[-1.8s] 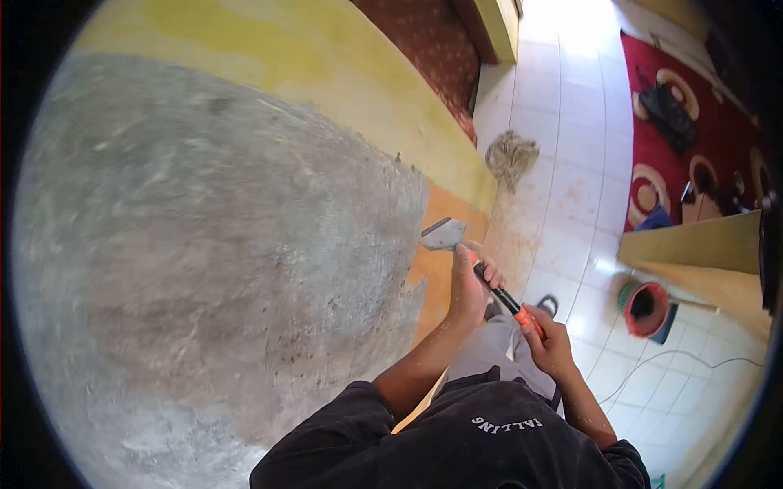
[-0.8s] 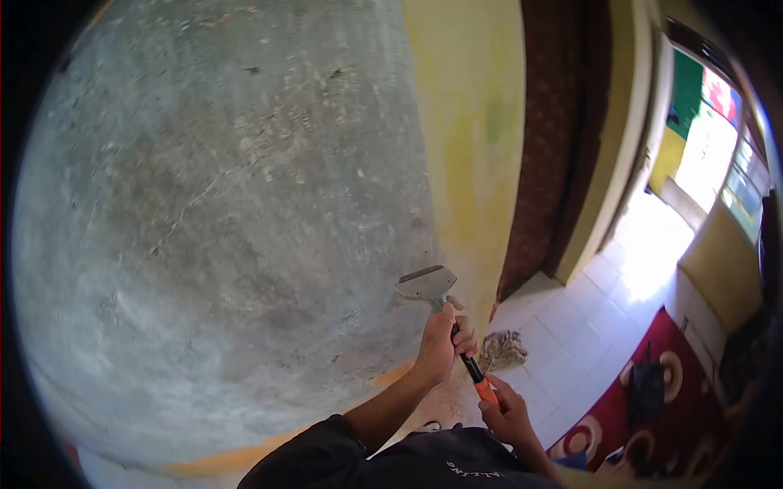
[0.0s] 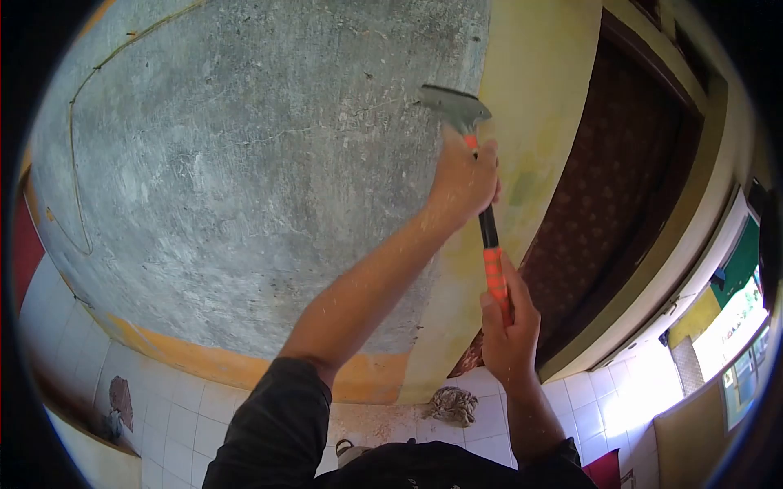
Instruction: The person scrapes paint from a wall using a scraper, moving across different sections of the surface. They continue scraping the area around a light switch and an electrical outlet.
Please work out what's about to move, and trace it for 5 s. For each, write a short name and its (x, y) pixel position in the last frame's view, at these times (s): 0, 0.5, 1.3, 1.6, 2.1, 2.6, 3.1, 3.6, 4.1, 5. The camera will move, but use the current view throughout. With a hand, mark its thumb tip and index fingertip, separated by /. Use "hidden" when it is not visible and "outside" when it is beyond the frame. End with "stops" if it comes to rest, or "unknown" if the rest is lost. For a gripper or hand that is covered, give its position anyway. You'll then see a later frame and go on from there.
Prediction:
paint scraper with orange and black handle: (485, 208) (468, 215) (481, 203) (490, 190) (483, 217) (498, 188) (488, 210) (505, 158) (499, 143) (422, 308)
left hand: (492, 146)/(471, 136) (471, 155)/(462, 151) (483, 137)/(477, 134) (486, 119)/(486, 133) (473, 144)/(475, 159) (489, 116)/(488, 132) (477, 137)/(479, 151) (496, 93)/(477, 87) (493, 96)/(492, 106) (404, 255)/(406, 264)
right hand: (490, 298)/(503, 260) (477, 304)/(486, 264) (493, 285)/(501, 246) (506, 277)/(510, 239) (507, 298)/(508, 257) (521, 273)/(519, 231) (511, 285)/(513, 244) (528, 246)/(523, 213) (523, 234)/(520, 194) (448, 372)/(453, 342)

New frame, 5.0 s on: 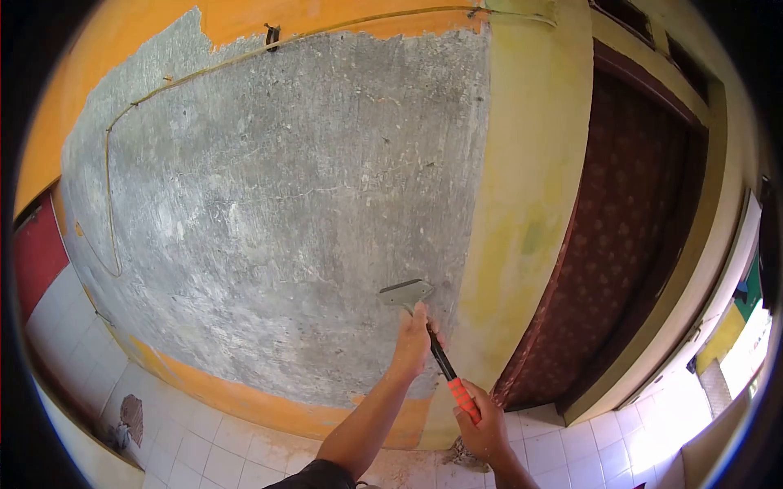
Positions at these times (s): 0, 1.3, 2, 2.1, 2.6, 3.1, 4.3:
paint scraper with orange and black handle: (438, 352) (362, 99) (389, 86) (404, 113) (406, 94) (434, 119) (436, 110)
left hand: (422, 304)/(425, 312) (375, 59)/(390, 60) (391, 47)/(405, 54) (423, 77)/(428, 79) (408, 49)/(419, 56) (434, 69)/(444, 79) (421, 67)/(427, 69)
right hand: (461, 411)/(467, 383) (327, 156)/(347, 130) (366, 147)/(389, 119) (349, 168)/(367, 136) (379, 153)/(407, 124) (439, 181)/(447, 143) (471, 191)/(464, 148)

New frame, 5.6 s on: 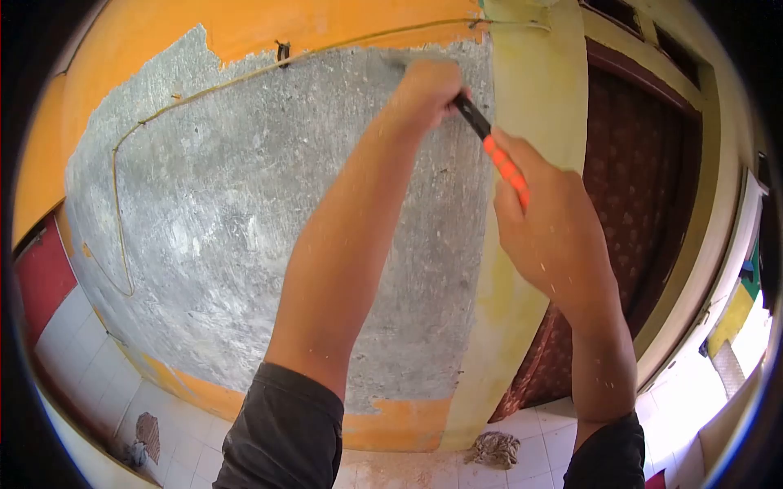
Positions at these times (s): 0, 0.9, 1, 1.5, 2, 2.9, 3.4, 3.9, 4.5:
paint scraper with orange and black handle: (472, 116) (494, 97) (494, 118) (489, 98) (516, 121) (523, 108) (508, 108) (520, 97) (525, 102)
left hand: (457, 82)/(461, 81) (469, 56)/(477, 62) (468, 84)/(469, 87) (471, 65)/(476, 69) (497, 80)/(505, 86) (496, 67)/(502, 68) (492, 70)/(495, 70) (494, 58)/(497, 56) (507, 72)/(508, 82)
right hand: (520, 187)/(509, 148) (548, 157)/(537, 118) (550, 177)/(538, 138) (537, 158)/(528, 118) (559, 187)/(552, 149) (570, 172)/(560, 137) (552, 170)/(542, 129) (567, 152)/(554, 116) (560, 164)/(554, 125)

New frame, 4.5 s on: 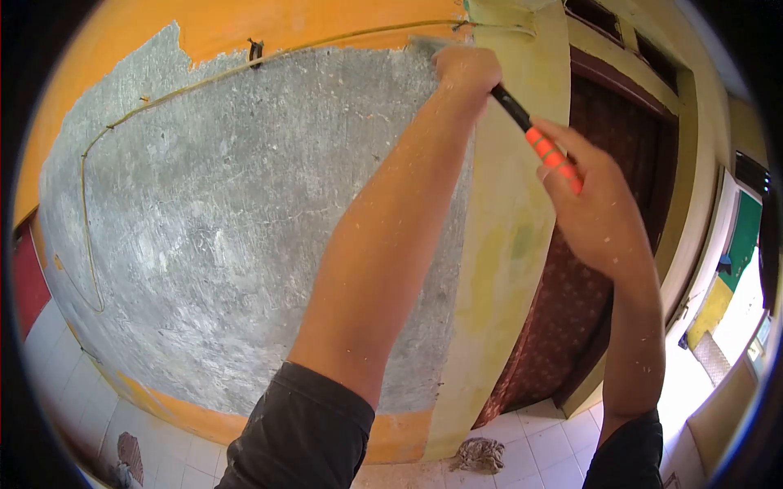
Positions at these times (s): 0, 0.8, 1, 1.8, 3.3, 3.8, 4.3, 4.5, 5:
paint scraper with orange and black handle: (511, 108) (516, 112) (514, 114) (504, 223) (397, 425) (462, 424) stops
left hand: (490, 76)/(491, 87) (485, 78)/(488, 85) (494, 85)/(489, 88) (490, 178)/(479, 179) (368, 410)/(382, 412) (434, 414)/(447, 414) (438, 408)/(452, 408) stops
right hand: (554, 173)/(546, 131) (555, 188)/(546, 145) (556, 185)/(547, 141) (527, 298)/(529, 251) (424, 441)/(426, 448) (485, 431)/(487, 437) (486, 424)/(489, 425) stops

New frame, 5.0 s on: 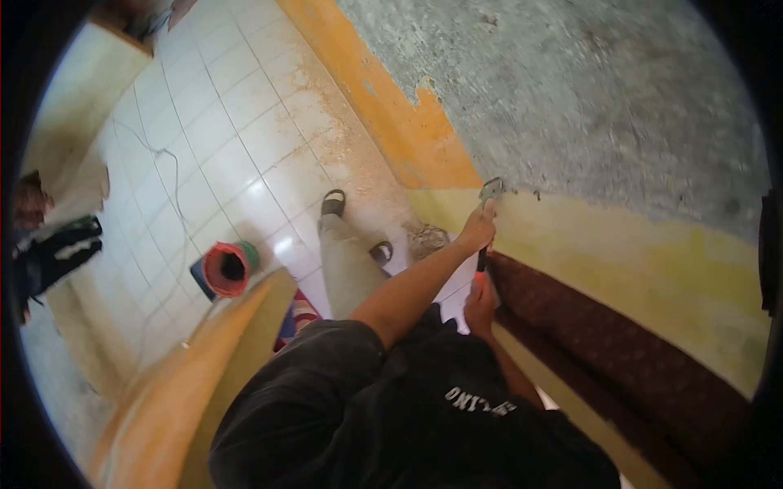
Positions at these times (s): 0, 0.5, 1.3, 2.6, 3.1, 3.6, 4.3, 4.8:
paint scraper with orange and black handle: (485, 242) (481, 246) (475, 238) (470, 233) (459, 215) (461, 222) (458, 223) (447, 196)
left hand: (492, 197)/(496, 212) (492, 204)/(494, 219) (483, 201)/(487, 216) (483, 193)/(482, 199) (473, 178)/(472, 187) (475, 182)/(474, 196) (473, 182)/(475, 192) (460, 155)/(459, 170)
right hand: (477, 279)/(478, 278) (468, 280)/(467, 277) (464, 275)/(464, 268) (462, 266)/(455, 270) (448, 248)/(440, 248) (448, 258)/(446, 252) (443, 255)/(442, 251) (438, 231)/(438, 229)

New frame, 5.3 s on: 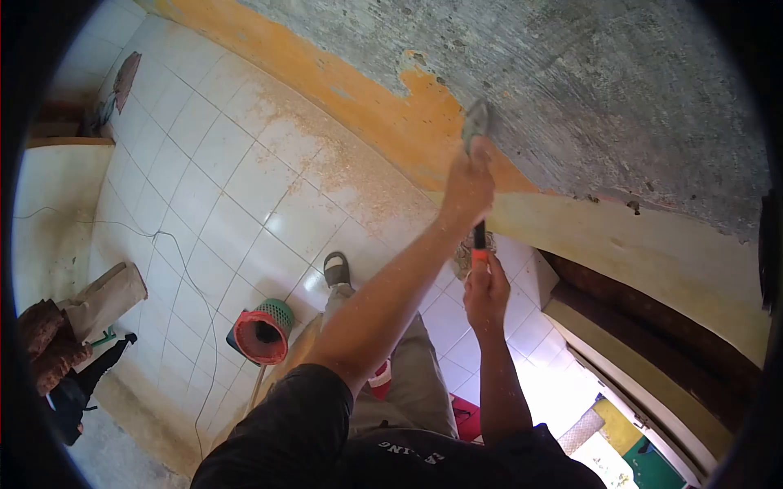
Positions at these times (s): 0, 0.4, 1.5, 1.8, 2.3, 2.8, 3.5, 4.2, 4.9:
paint scraper with orange and black handle: (478, 208) (462, 194) (431, 165) (434, 171) (438, 173) (429, 160) (415, 142) (414, 147) (481, 211)
left hand: (476, 140)/(486, 164) (462, 130)/(472, 153) (424, 97)/(438, 122) (432, 103)/(445, 131) (433, 107)/(446, 130) (425, 98)/(438, 119) (394, 75)/(419, 98) (405, 83)/(420, 104) (485, 151)/(485, 161)
right hand: (478, 261)/(475, 252) (463, 252)/(459, 244) (434, 225)/(434, 218) (429, 231)/(426, 226) (440, 231)/(435, 226) (434, 214)/(430, 212) (430, 199)/(429, 193) (423, 201)/(424, 196) (474, 264)/(470, 259)

